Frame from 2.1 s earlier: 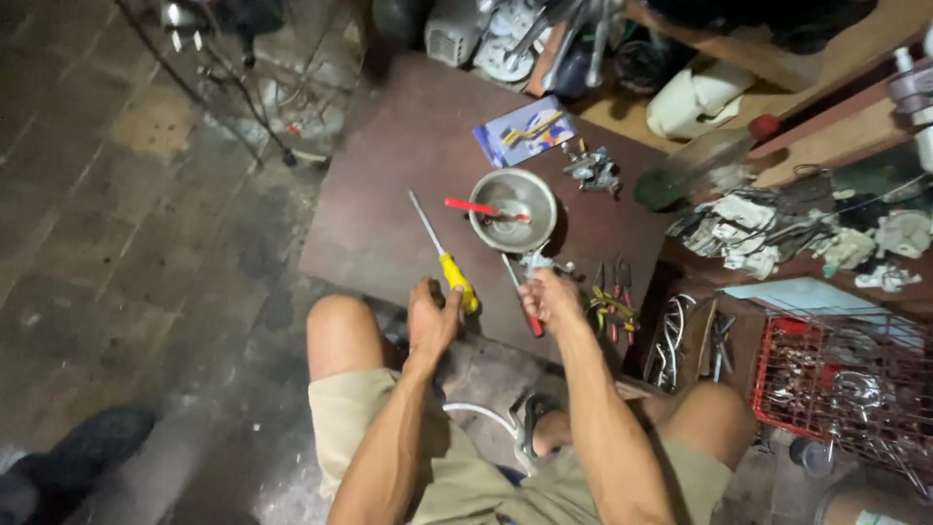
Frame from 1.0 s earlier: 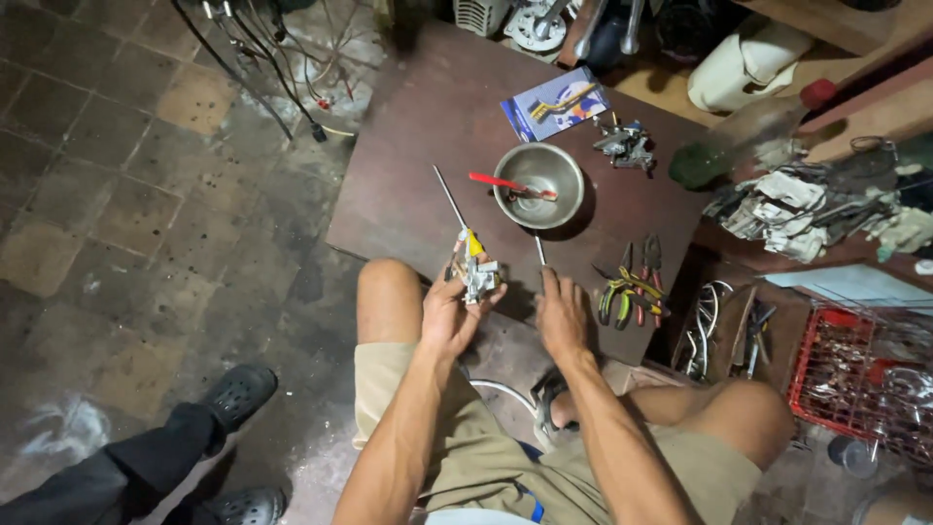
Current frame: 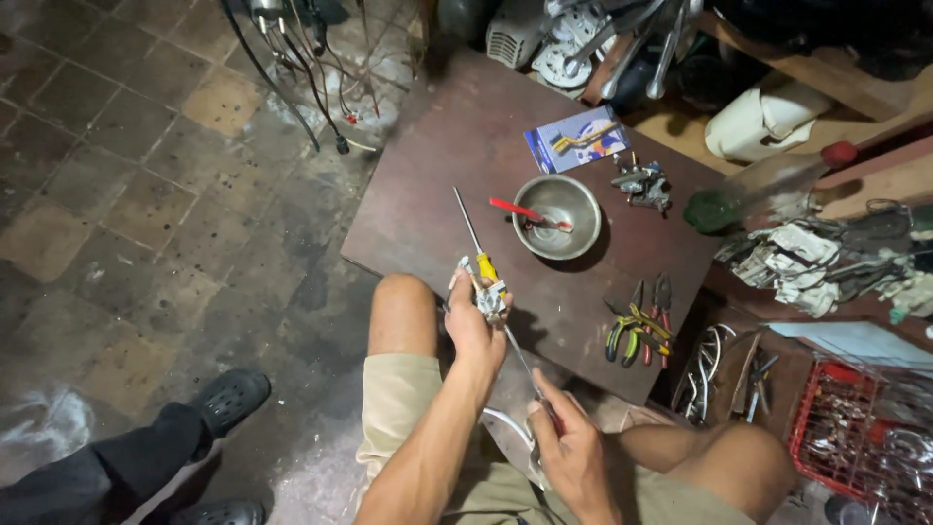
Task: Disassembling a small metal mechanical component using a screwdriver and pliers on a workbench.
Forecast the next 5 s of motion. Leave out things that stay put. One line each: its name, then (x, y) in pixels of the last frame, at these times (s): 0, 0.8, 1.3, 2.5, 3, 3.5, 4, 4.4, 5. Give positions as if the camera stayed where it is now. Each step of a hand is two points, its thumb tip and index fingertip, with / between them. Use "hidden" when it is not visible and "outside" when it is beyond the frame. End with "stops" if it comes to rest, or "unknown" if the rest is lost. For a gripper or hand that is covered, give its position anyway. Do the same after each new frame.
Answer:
small silver metal valve assembly: (488, 296) (492, 288) (517, 283) (520, 315) (524, 315) (524, 311) (515, 295) (513, 289) (517, 284)
red-handled screwdriver: (535, 381) (535, 392) (550, 381) (603, 368) (606, 377) (606, 368) (602, 348) (597, 350) (590, 352)
left hand: (462, 272)/(473, 274) (461, 257)/(481, 261) (485, 254)/(505, 258) (535, 318)/(505, 309) (544, 321)/(513, 306) (545, 317)/(515, 302) (538, 300)/(505, 290) (538, 294)/(505, 282) (539, 289)/(506, 276)
right hand: (536, 407)/(536, 372) (541, 392)/(525, 369) (541, 386)/(548, 362) (558, 353)/(571, 350) (556, 350)/(558, 345) (552, 336)/(556, 331) (543, 315)/(547, 310) stops

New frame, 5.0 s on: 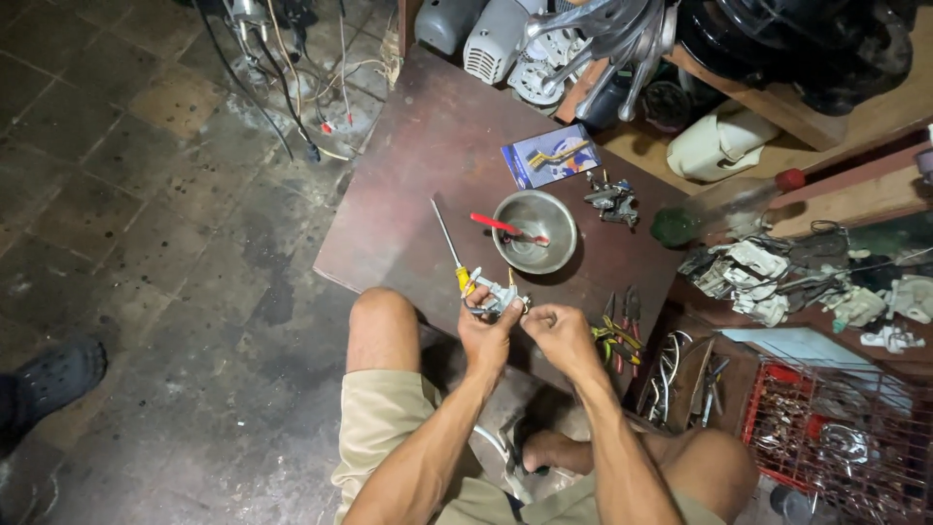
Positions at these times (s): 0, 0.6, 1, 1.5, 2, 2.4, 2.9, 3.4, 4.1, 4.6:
small silver metal valve assembly: (499, 298) (492, 290) (483, 288) (483, 281) (477, 285) (477, 288) (483, 288) (497, 295) (520, 298) (517, 299)
red-handled screwdriver: (571, 365) (561, 356) (569, 331) (562, 373) (530, 375) (529, 373) (537, 374) (556, 352) (582, 344) (585, 344)
left hand: (521, 303)/(488, 289) (516, 296)/(483, 284) (498, 289)/(483, 280) (497, 287)/(486, 275) (492, 278)/(488, 279) (496, 281)/(482, 277) (506, 286)/(489, 275) (520, 298)/(496, 286) (529, 318)/(506, 286) (528, 315)/(500, 285)
right hand: (525, 326)/(526, 319) (526, 318)/(524, 310) (544, 273)/(542, 268) (579, 308)/(556, 304) (526, 383)/(528, 350) (525, 382)/(528, 348) (543, 375)/(521, 358) (553, 352)/(548, 343) (559, 339)/(567, 327) (560, 332)/(553, 325)

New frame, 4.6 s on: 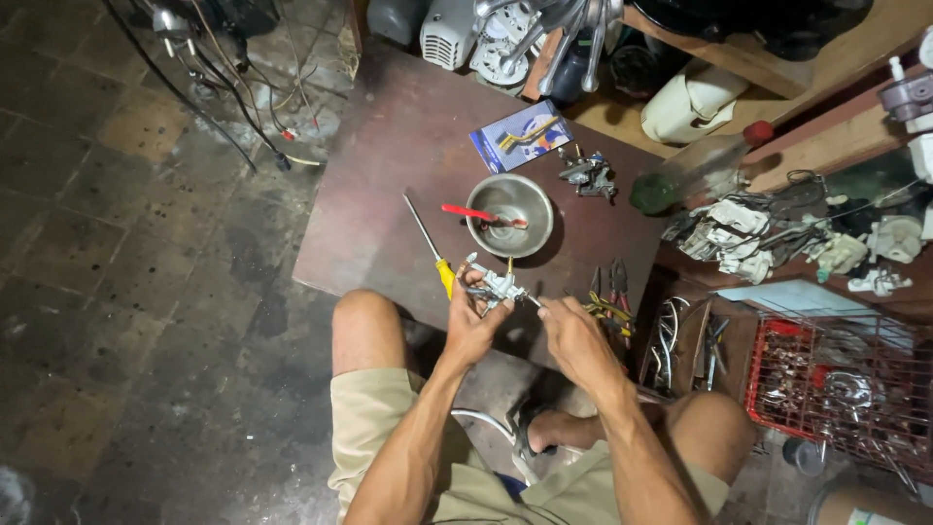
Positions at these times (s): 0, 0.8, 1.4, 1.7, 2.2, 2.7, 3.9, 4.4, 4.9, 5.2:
small silver metal valve assembly: (497, 286) (493, 285) (493, 284) (487, 283) (487, 275) (474, 252) (488, 286) (507, 337) (510, 350) (530, 340)
red-handled screwdriver: (569, 324) (567, 318) (576, 321) (573, 316) (561, 313) (545, 295) (558, 313) (565, 351) (570, 381) (573, 411)
left hand: (509, 301)/(479, 273) (507, 297)/(478, 276) (506, 294)/(477, 274) (502, 294)/(473, 277) (502, 284)/(472, 269) (492, 258)/(463, 251) (483, 289)/(475, 283) (493, 318)/(485, 301) (513, 346)/(515, 335) (522, 353)/(532, 347)
right hand: (542, 314)/(535, 308) (529, 307)/(525, 301) (522, 303)/(523, 293) (517, 289)/(516, 284) (518, 277)/(515, 272) (524, 243)/(517, 244) (535, 305)/(530, 294) (530, 332)/(531, 326) (533, 364)/(527, 346) (533, 378)/(539, 362)

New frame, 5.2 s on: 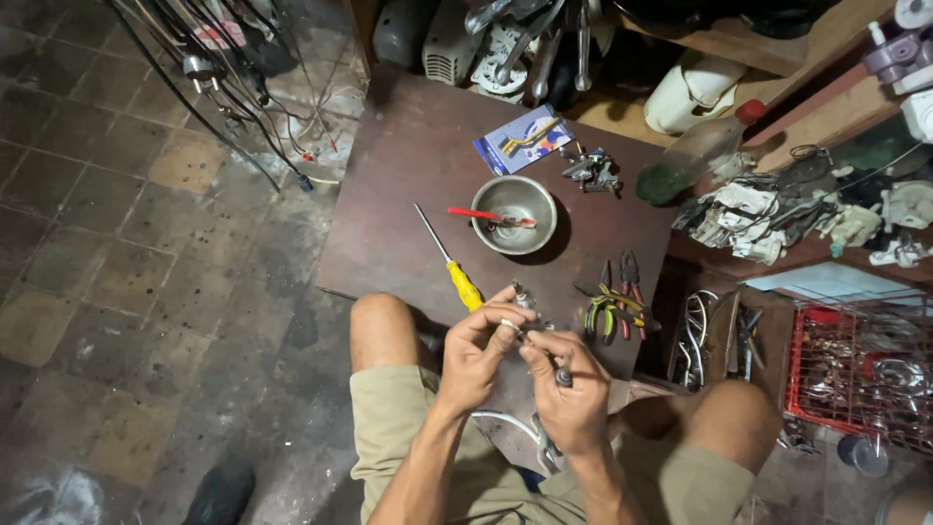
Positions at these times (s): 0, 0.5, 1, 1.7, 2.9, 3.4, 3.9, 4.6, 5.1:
small silver metal valve assembly: (522, 316) (530, 323) (522, 346) (476, 322) (495, 315) (496, 323) (500, 308) (494, 320) (496, 332)
red-handled screwdriver: (563, 379) (557, 421) (591, 395) (550, 309) stops
yellow and black pliers: (614, 300) (614, 300) (614, 300) (614, 300) (564, 341) (565, 348) (540, 349) (567, 347) (571, 325)
left hand: (514, 327)/(524, 324) (499, 361)/(514, 349) (519, 355)/(526, 336) (479, 319)/(483, 306) (524, 337)/(513, 323) (526, 340)/(511, 324) (515, 317)/(515, 303) (501, 297)/(505, 306) (497, 295)/(507, 301)
right hand: (526, 352)/(532, 337) (524, 372)/(520, 371) (544, 367)/(550, 358) (542, 318)/(550, 306) (578, 367)/(570, 306) (583, 353)/(571, 314) (526, 360)/(517, 369) (555, 375)/(555, 363) (570, 338)/(574, 319)

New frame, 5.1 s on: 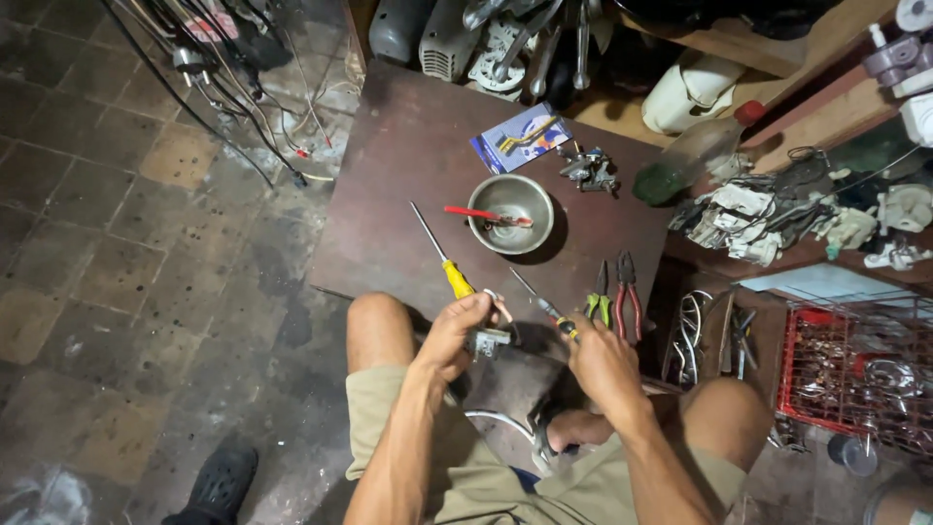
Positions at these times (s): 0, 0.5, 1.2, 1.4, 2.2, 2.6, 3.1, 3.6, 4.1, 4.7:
small silver metal valve assembly: (490, 334) (492, 315) (495, 302) (489, 300) (494, 314) (493, 322) (497, 320) (502, 322) (470, 317) (518, 297)
yellow and black pliers: (566, 327) (587, 297) (592, 305) stops
left hand: (491, 297)/(501, 303) (474, 284)/(491, 283) (501, 275)/(505, 279) (493, 271)/(497, 276) (496, 287)/(503, 298) (509, 295)/(511, 303) (520, 305)/(519, 307) (517, 301)/(517, 308) (457, 270)/(471, 281) (472, 268)/(508, 277)
right hand: (564, 339)/(568, 320) (577, 312)/(605, 276) (506, 295)/(506, 290) (505, 294)/(504, 293) (510, 312)/(507, 327) (510, 311)/(504, 328) (517, 315)/(516, 338) (520, 318)/(519, 337) (520, 321)/(521, 315) (523, 336)/(526, 323)

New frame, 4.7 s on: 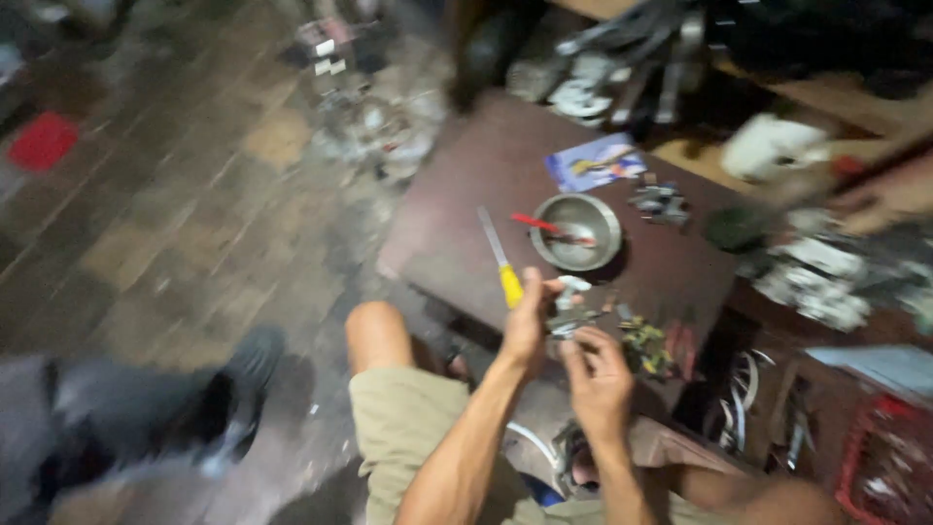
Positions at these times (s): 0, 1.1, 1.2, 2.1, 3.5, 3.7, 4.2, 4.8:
small silver metal valve assembly: (570, 309) (589, 349) (586, 349) (557, 330) (552, 305) (550, 308) (564, 299) (557, 308)
red-handled screwdriver: (574, 302) (574, 302) (574, 302) (574, 302) (588, 317) stops
left hand: (530, 274)/(563, 288) (534, 325)/(573, 323) (535, 330)/(563, 330) (531, 322)/(547, 316) (545, 288)/(548, 295) (544, 290)/(548, 296) (554, 281)/(566, 289) (541, 287)/(555, 296)
right hand: (570, 347)/(575, 335) (576, 367)/(606, 363) (581, 371)/(607, 369) (537, 351)/(564, 341) (577, 364)/(592, 325) (583, 357)/(593, 325) stops

